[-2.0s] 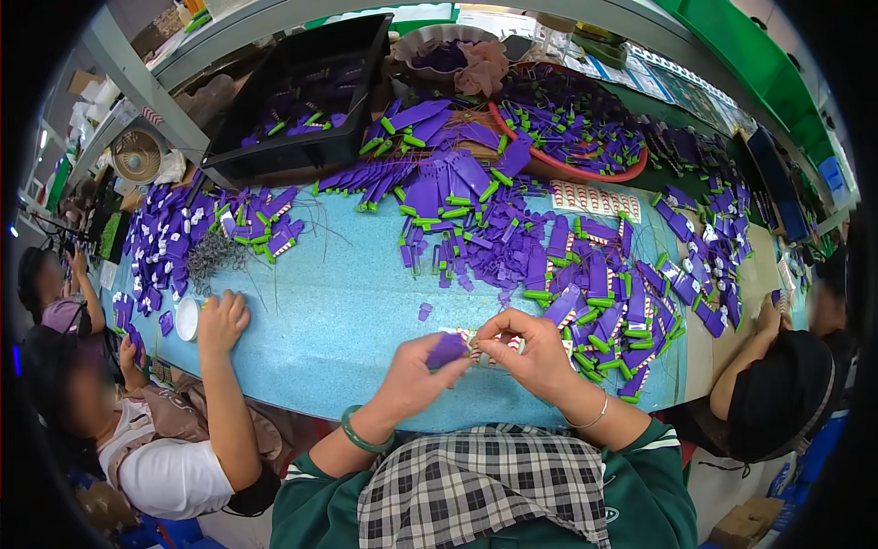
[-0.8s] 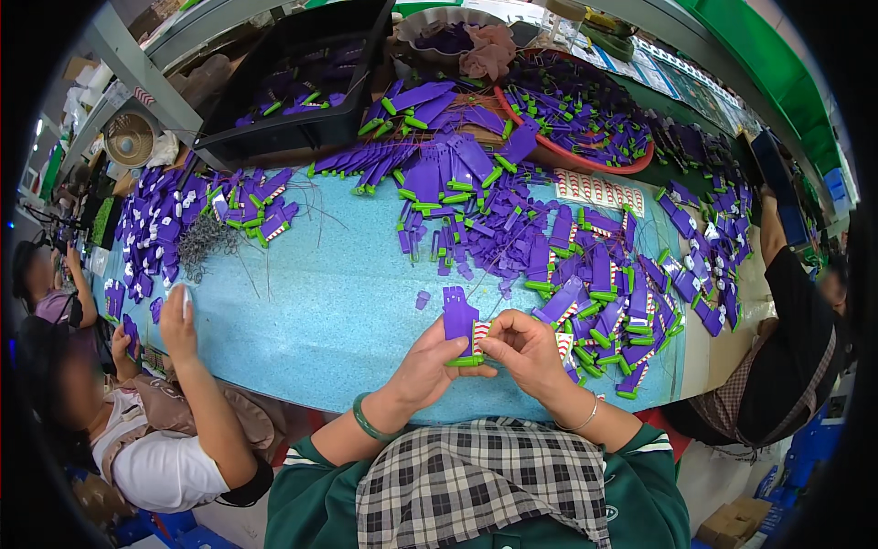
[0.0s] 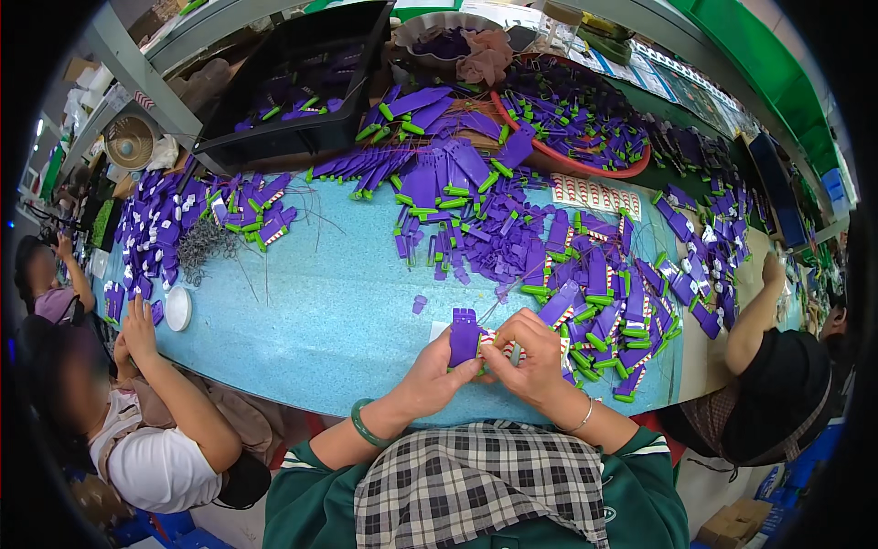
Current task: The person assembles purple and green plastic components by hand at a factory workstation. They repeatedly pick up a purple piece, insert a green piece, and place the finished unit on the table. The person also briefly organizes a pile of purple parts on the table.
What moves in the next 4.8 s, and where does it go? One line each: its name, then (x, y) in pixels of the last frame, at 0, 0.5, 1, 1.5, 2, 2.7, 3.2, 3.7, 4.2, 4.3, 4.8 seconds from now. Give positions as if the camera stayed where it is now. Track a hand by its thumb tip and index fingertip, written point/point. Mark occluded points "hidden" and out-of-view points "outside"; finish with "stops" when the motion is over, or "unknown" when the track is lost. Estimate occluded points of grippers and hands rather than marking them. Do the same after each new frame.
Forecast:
purple plastic panel with green end: (464, 340) (483, 358) (458, 359) (479, 379) (482, 363) (504, 320) (483, 330) (487, 335) (455, 347) (457, 355) (383, 318)
red and white striped sticker: (486, 343) (473, 357) (479, 351) (498, 376) (498, 351) (525, 318) (509, 326) (492, 334) (475, 342) (473, 351) (448, 333)
narrow purple insert with green tip: hidden hidden hidden hidden hidden hidden (465, 320) (466, 327) (483, 348) (481, 363) (406, 334)
left hand: (480, 362)/(486, 342) (486, 344)/(501, 365) (468, 360)/(463, 352) (462, 379)/(471, 387) (465, 359)/(471, 360) (424, 263)/(431, 256) (455, 326)/(455, 308) (457, 336)/(459, 317) (478, 359)/(478, 347) (477, 368)/(478, 357) (402, 321)/(404, 320)
right hand: (482, 348)/(498, 343) (464, 378)/(466, 344) (499, 331)/(484, 319) (471, 344)/(484, 363) (508, 364)/(507, 367) (517, 337)/(509, 305) (504, 345)/(494, 319) (509, 352)/(495, 326) (486, 368)/(476, 332) (491, 379)/(475, 345) (514, 278)/(516, 273)

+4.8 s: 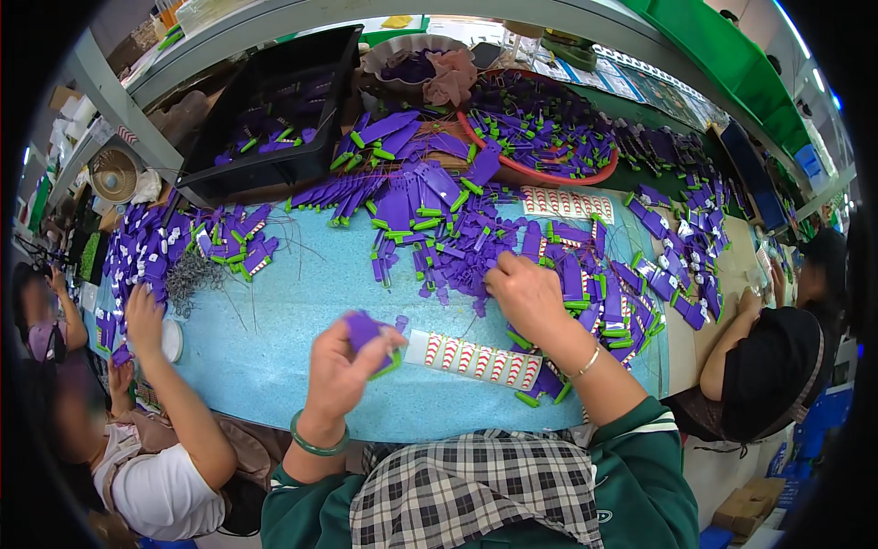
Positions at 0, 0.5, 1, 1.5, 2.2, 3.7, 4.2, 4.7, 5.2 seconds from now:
purple plastic panel with green end: (368, 339) (390, 332) (431, 346) (463, 362) (506, 354) (532, 313) stops
purple plastic panel with green end: (483, 166) (483, 166) (483, 166) (483, 166) (483, 166) (406, 346) (397, 352) (399, 349) (416, 352)
red and white striped sticker: (430, 349) (405, 332) hidden hidden hidden hidden hidden hidden hidden
narrow purple insert with green tip: (390, 353) (410, 350) hidden hidden hidden hidden hidden hidden hidden
small purple cap: hidden (473, 309) (462, 348) (474, 348) hidden hidden hidden hidden hidden
left hand: (384, 340)/(386, 339) (394, 322)/(402, 315) (451, 343)/(446, 334) (479, 368)/(469, 361) (514, 330)/(511, 329) (412, 352)/(415, 338) (405, 356)/(407, 346) (408, 355)/(409, 345) (430, 364)/(420, 354)
right hand: (492, 292)/(494, 287) (479, 316)/(481, 306) (472, 347)/(469, 335) (479, 352)/(485, 342) (524, 319)/(528, 315) (448, 375)/(444, 364) (454, 371)/(448, 369) (452, 374)/(454, 375) (453, 380)/(454, 379)

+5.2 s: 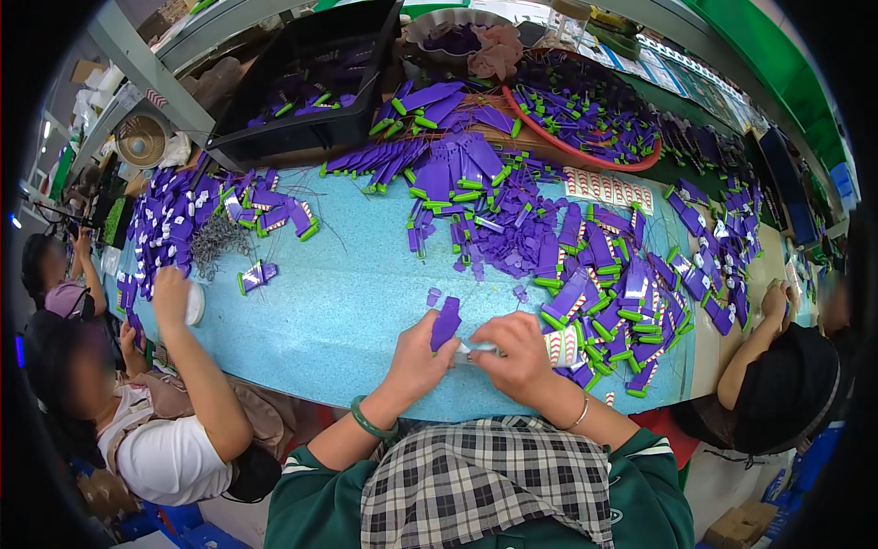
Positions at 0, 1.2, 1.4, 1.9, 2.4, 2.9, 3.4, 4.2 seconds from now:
purple plastic panel with green end: (444, 327) (469, 316) (473, 318) (474, 317) (475, 319) (476, 320) (478, 328) (477, 338)
strip of red and white stickers: (519, 350) (514, 372) stops
red and white striped sticker: (465, 349) (496, 322) (495, 322) (495, 326) (496, 329) (498, 331) (497, 336) (496, 348)
left hand: (459, 341)/(449, 329) (472, 330)/(480, 301) (474, 336)/(486, 303) (479, 344)/(487, 304) (483, 343)/(490, 311) (485, 348)/(493, 316) (494, 349)/(497, 328) (480, 343)/(499, 344)
right hand: (480, 358)/(483, 358) (493, 338)/(498, 334) (489, 337)/(496, 331) (490, 339)/(500, 336) (491, 341)/(501, 339) (493, 341)/(504, 340) (494, 342)/(506, 343) (485, 349)/(500, 318)

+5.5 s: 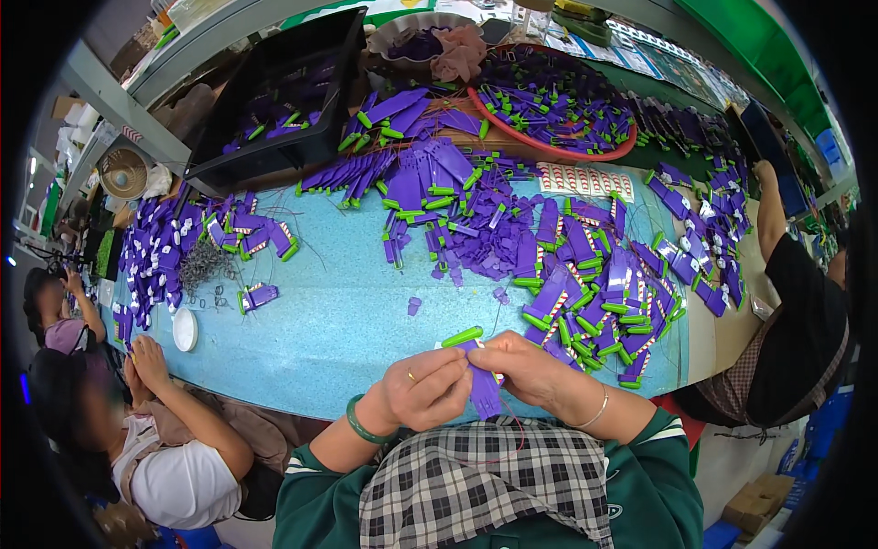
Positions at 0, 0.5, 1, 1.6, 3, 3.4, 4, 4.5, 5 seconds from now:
purple plastic panel with green end: (479, 377) (488, 322) (479, 308) (459, 363) (463, 340) (476, 353) (546, 311) stops
red and white striped sticker: (498, 376) (511, 320) (500, 308) (459, 353) hidden hidden hidden hidden hidden
narrow purple insert with green tip: hidden hidden (436, 298) (477, 354) hidden hidden hidden hidden hidden
bunch of purple and green panels: (351, 174) (351, 174) (351, 174) (351, 174) (351, 174) (351, 174) (351, 174) (359, 177) (364, 210)
left hand: (460, 374)/(463, 380) (444, 317)/(447, 306) (433, 309)/(433, 293) (471, 369)/(470, 358) (477, 340)/(479, 339) (487, 351)/(485, 348) (362, 199)/(330, 167) (349, 198)/(340, 166) (389, 265)/(373, 230)
right hand: (468, 355)/(471, 380) (499, 337)/(498, 321) (498, 328)/(488, 294) (489, 379)/(472, 342) (494, 333)/(492, 327) (486, 341)/(497, 333) (579, 302)/(585, 275) (538, 356)/(540, 339) (527, 369)/(528, 356)

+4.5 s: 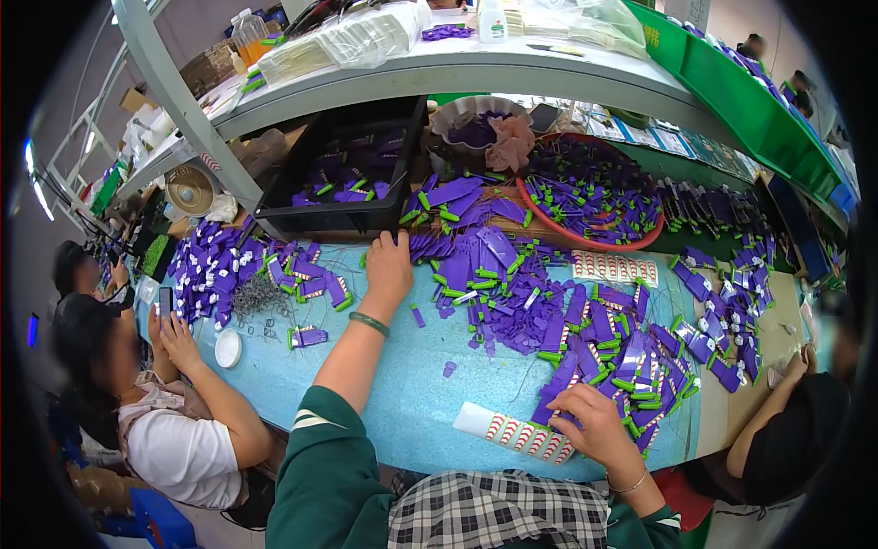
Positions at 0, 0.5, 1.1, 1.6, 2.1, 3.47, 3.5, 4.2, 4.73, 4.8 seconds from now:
purple plastic panel with green end: hidden hidden hidden hidden (423, 389) (489, 394) (489, 392) (491, 395) stops
red and white striped sticker: hidden hidden hidden hidden (499, 432) (521, 394) (520, 394) (511, 400) stops
bunch of purple and green panels: (416, 247) (418, 279) (425, 314) (430, 319) stops
purple plastic panel with green end: hidden hidden (429, 359) (450, 395) (431, 402) stops
left hand: (404, 264)/(399, 235) (433, 330)/(423, 297) (397, 303)/(406, 282) (415, 392)/(400, 373) (399, 390)/(397, 381) (484, 389)/(507, 384) (480, 384)/(507, 381) (493, 402)/(503, 386) (503, 420)/(509, 395) (505, 421)/(511, 399)
right hand: (553, 423)/(556, 408) (542, 433)/(544, 422) (529, 446)/(529, 434) (529, 436)/(534, 426) (508, 427)/(509, 421) (512, 410)/(517, 404) (513, 408)/(517, 404) (504, 412)/(512, 408) (506, 415)/(518, 411) (508, 414)/(519, 413)

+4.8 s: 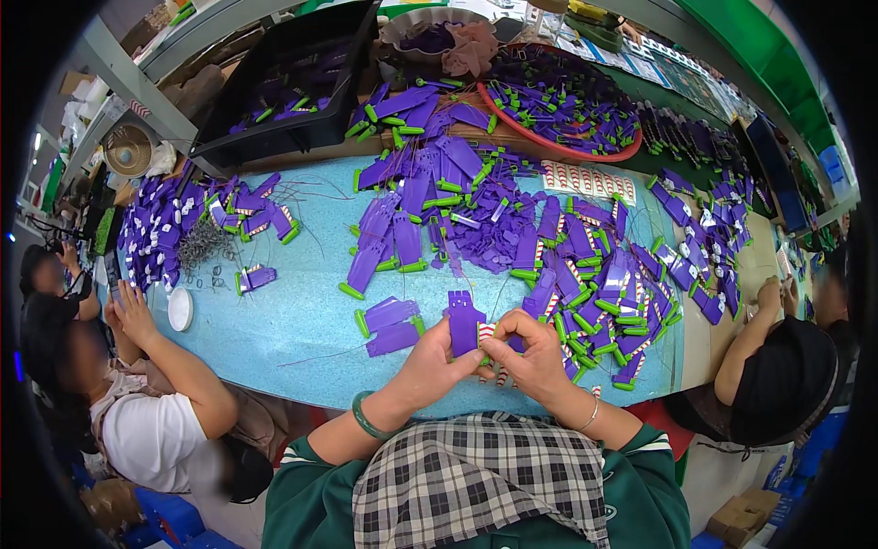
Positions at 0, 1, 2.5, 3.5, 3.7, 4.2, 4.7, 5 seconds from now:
purple plastic panel with green end: (464, 327) (486, 365) (528, 304) (491, 320) (494, 339) (461, 361) (294, 297) (351, 301)
red and white striped sticker: (486, 334) (473, 368) (543, 304) (507, 324) (505, 336) (476, 359) (312, 284) (368, 297)
narrow purple insert with green tip: hidden hidden hidden (465, 312) (469, 332) (479, 365) (334, 291) (377, 312)
left hand: (481, 352)/(485, 326) (493, 346)/(497, 380) (453, 286)/(457, 281) (460, 321)/(458, 298) (463, 345)/(464, 331) (466, 371)/(464, 355) (303, 284)/(309, 278) (352, 288)/(362, 280)
right hand: (483, 344)/(495, 341) (486, 347)/(468, 344) (525, 322)/(522, 309) (504, 337)/(498, 308) (511, 354)/(492, 330) (487, 361)/(473, 346) (457, 318)/(465, 309) (464, 315)/(463, 308)

